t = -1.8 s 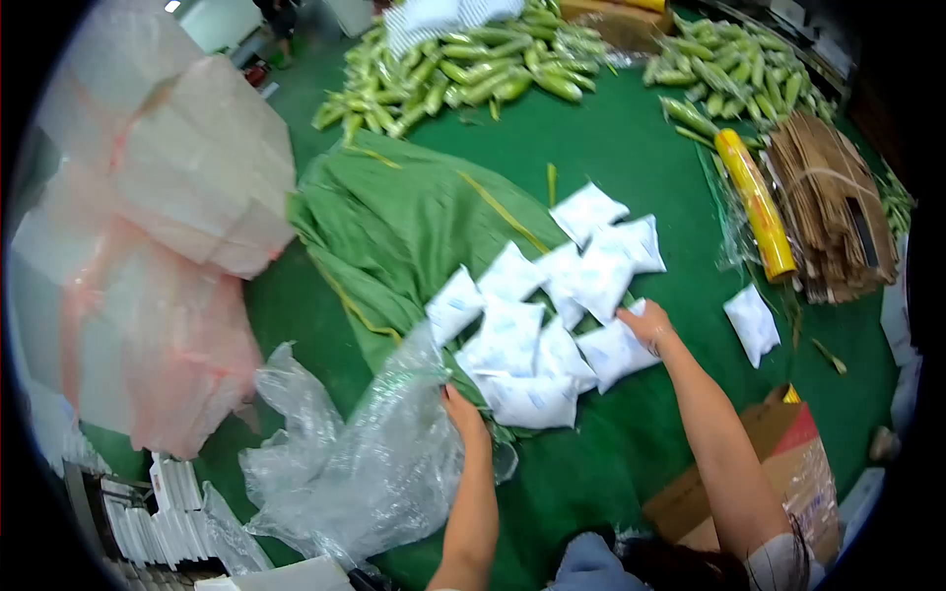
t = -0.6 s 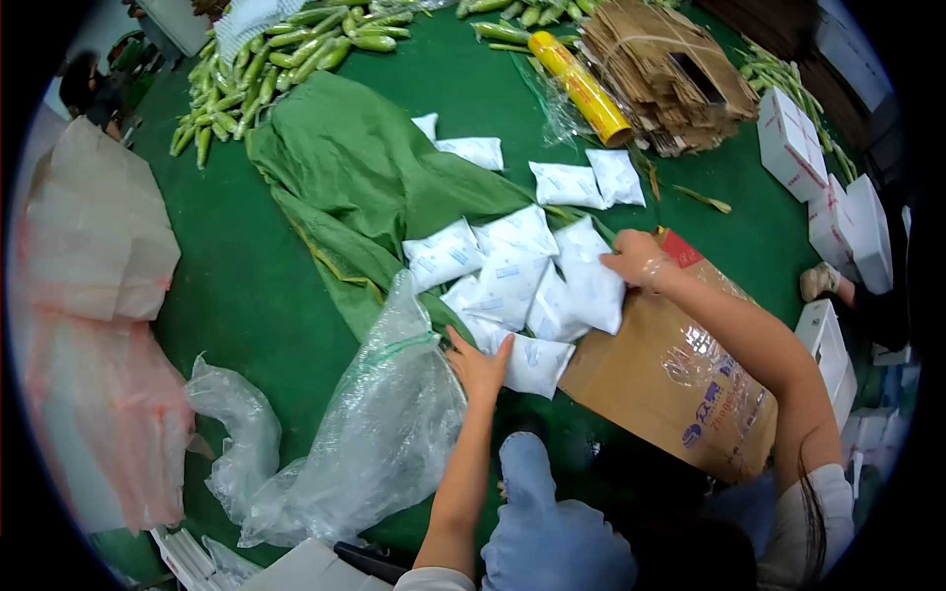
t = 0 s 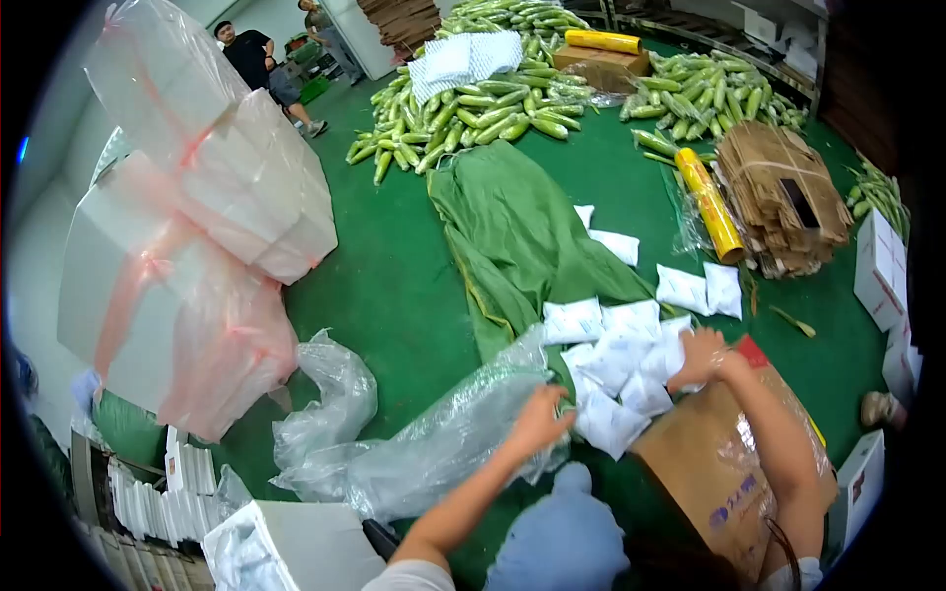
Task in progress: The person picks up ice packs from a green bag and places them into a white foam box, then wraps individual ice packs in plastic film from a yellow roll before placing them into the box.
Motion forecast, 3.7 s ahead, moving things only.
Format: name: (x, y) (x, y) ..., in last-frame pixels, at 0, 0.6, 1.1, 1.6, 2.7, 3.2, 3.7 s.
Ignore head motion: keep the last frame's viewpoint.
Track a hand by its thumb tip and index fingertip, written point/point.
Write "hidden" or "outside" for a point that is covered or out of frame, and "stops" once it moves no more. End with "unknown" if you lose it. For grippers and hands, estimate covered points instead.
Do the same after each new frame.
white ice pack: (668, 352) (824, 458) (786, 463) (813, 467) (767, 508) outside (779, 538)
clear plastic bag: (436, 443) (594, 430) stops
left hand: (572, 417)/(563, 393) (733, 462)/(720, 427) (781, 464)/(786, 447) (792, 471)/(827, 449) (781, 510)/(784, 475) outside (771, 542)/(770, 508)
right hand: (673, 391)/(689, 336) (799, 493)/(844, 458) (769, 495)/(801, 446) (793, 523)/(806, 514) (798, 468)/(774, 466) (755, 516)/(757, 495) (817, 516)/(826, 500)

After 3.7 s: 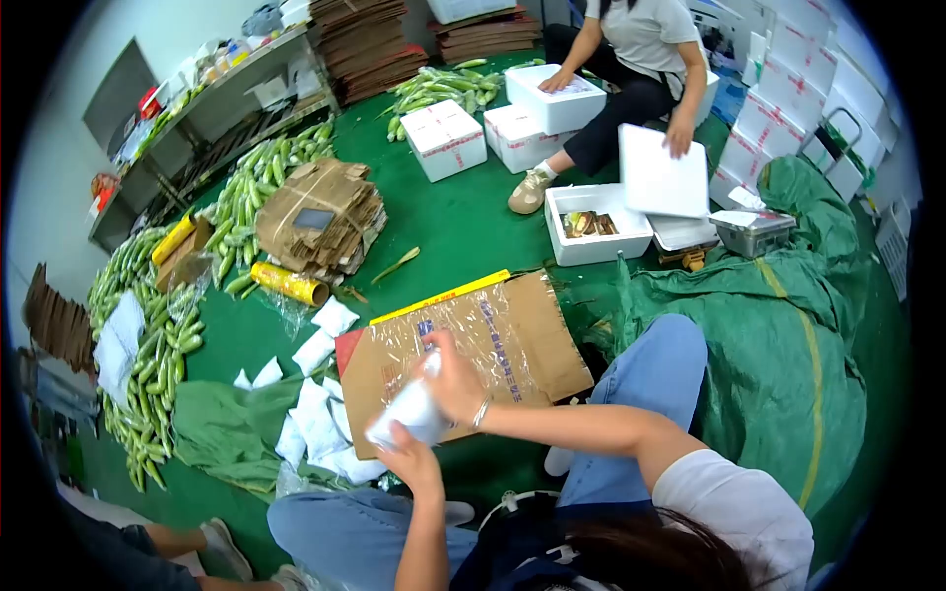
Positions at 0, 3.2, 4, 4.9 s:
left hand: (391, 421)/(378, 409) outside outside outside/(352, 590)
right hand: (422, 364)/(424, 348) (451, 440)/(435, 429) unknown

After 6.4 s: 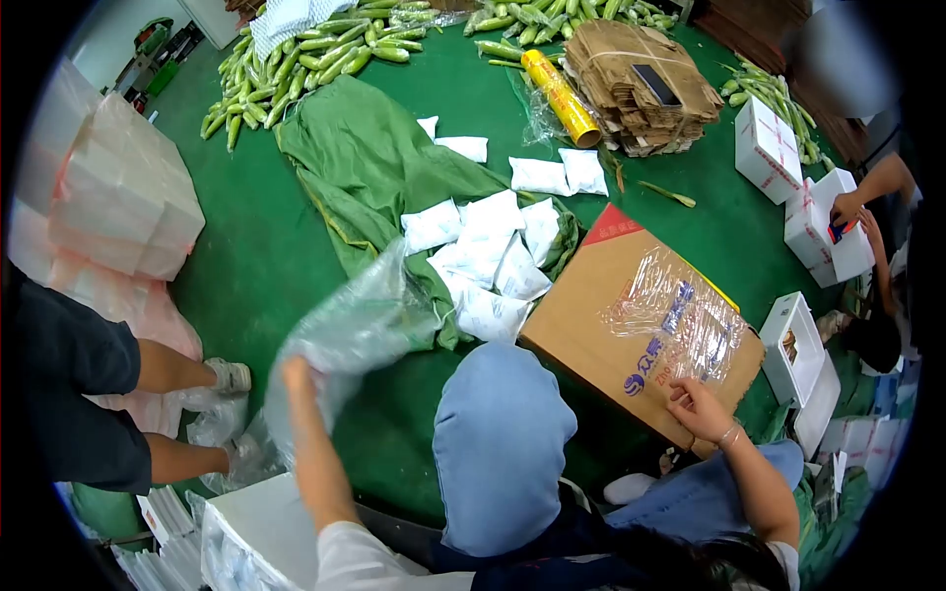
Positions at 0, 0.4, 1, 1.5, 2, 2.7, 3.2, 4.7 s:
white ice pack: (492, 315) (492, 315) (503, 317) (447, 286) (714, 386) (715, 347) (674, 332) (642, 391)
clear plastic bag: (340, 340) (271, 328) (369, 296) stops
left hand: (300, 353)/(309, 352) (342, 339)/(313, 326) (500, 307)/(499, 301) (441, 266)/(430, 248) (702, 354)/(692, 305) (624, 320)/(606, 290) (666, 301)/(664, 312) (662, 368)/(656, 361)
right hand: (673, 409)/(675, 384) (667, 401)/(667, 384) (662, 417)/(660, 398) (683, 428)/(686, 408) (714, 472)/(732, 400) (691, 392)/(739, 350) (668, 378)/(693, 317) (655, 431)/(687, 377)

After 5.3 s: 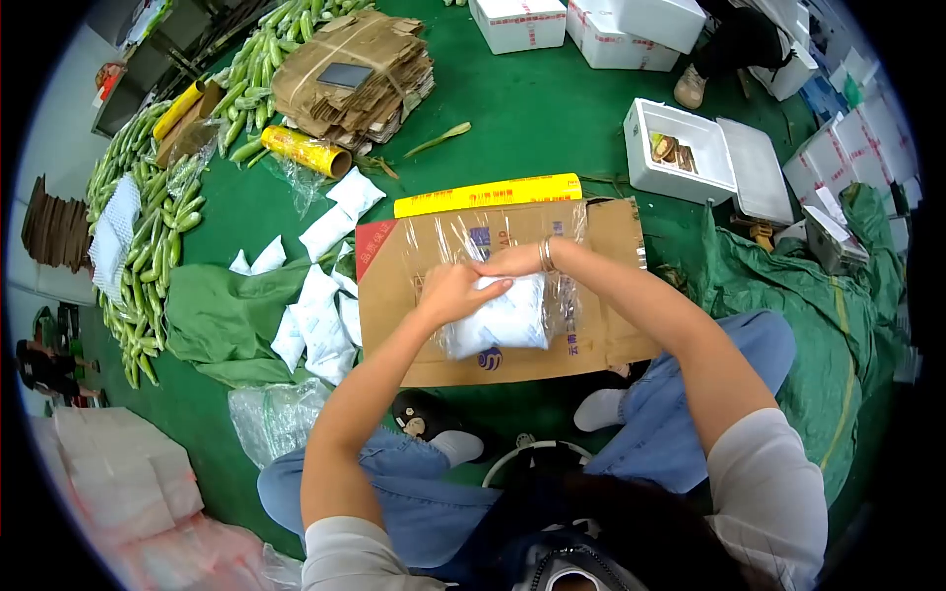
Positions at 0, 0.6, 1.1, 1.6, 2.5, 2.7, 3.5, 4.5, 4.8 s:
white ice pack: (498, 315) (495, 538) (457, 536) (409, 490) outside outside hidden hidden hidden
clear plastic bag: (276, 421) (276, 421) (276, 421) (276, 421) (276, 421) (276, 421) (276, 421) (277, 464) (301, 485)
left hand: (509, 287)/(478, 289) (538, 514)/(531, 531) (462, 515)/(488, 531) (358, 515)/(364, 485) outside/(266, 580) outside outside (325, 397)/(309, 387) (343, 450)/(332, 450)
right hand: (470, 269)/(473, 281) (490, 423)/(478, 406) (572, 514)/(562, 487) (397, 461)/(397, 441) outside (361, 579)/(317, 562) (367, 467)/(349, 451) (458, 423)/(453, 413) (457, 403)/(454, 394)

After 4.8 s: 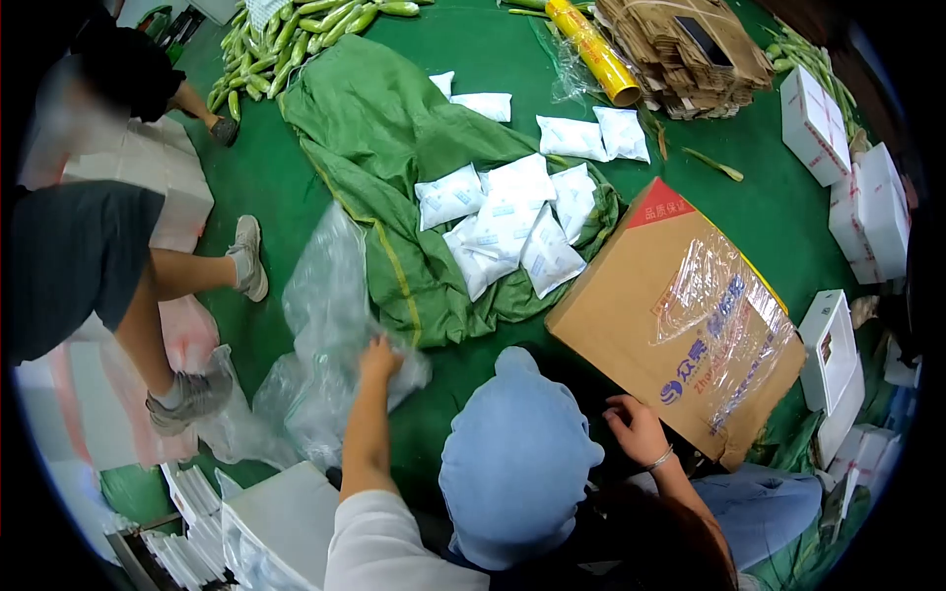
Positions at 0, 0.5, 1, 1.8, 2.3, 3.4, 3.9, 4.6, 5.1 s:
white ice pack: (503, 226) (514, 217) (714, 307) (732, 336) (753, 338) (734, 395) (661, 463) (698, 452) (628, 523)
clear plastic bag: (328, 347) (335, 388) stops
left hand: (403, 344)/(387, 332) (526, 237)/(487, 193) (728, 333)/(729, 236) (738, 327)/(740, 319) (731, 323)/(765, 314) (726, 420)/(743, 371) (681, 462)/(664, 493) (692, 496)/(688, 452) (641, 472)/(649, 469)
right hand: (610, 419)/(610, 406) (591, 431)/(592, 417) (706, 393)/(738, 298) (720, 375)/(755, 320) (753, 403)/(756, 396) (744, 392)/(718, 375) (701, 393)/(693, 364) (748, 391)/(727, 397) outside/(651, 583)

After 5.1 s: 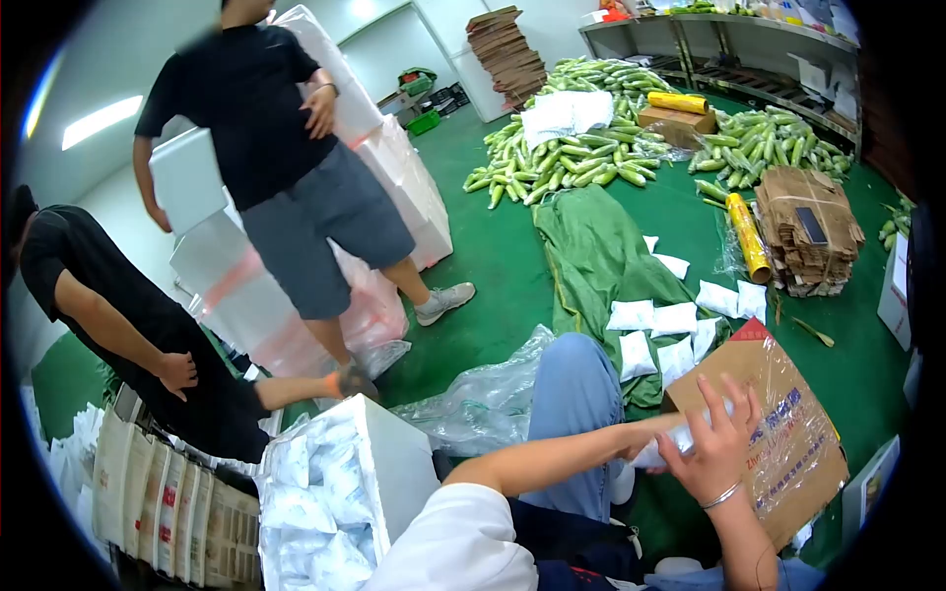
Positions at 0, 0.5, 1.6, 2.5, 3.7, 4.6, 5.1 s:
white ice pack: (680, 440) (670, 431) (264, 540) hidden hidden hidden hidden
white ice pack: (637, 356) (637, 356) (637, 356) (637, 343) (811, 451) (758, 415) (767, 413)
left hand: (694, 416)/(700, 437) (667, 452)/(665, 405) (262, 540)/(248, 540) (649, 358)/(615, 341) (727, 411)/(741, 380) (768, 361)/(760, 361) (757, 384)/(755, 395)
right hand: (679, 436)/(691, 421) (683, 394)/(681, 391) (646, 393)/(645, 389) (697, 430)/(698, 428) (787, 450)/(804, 446) (747, 449)/(777, 408) (758, 449)/(785, 407)

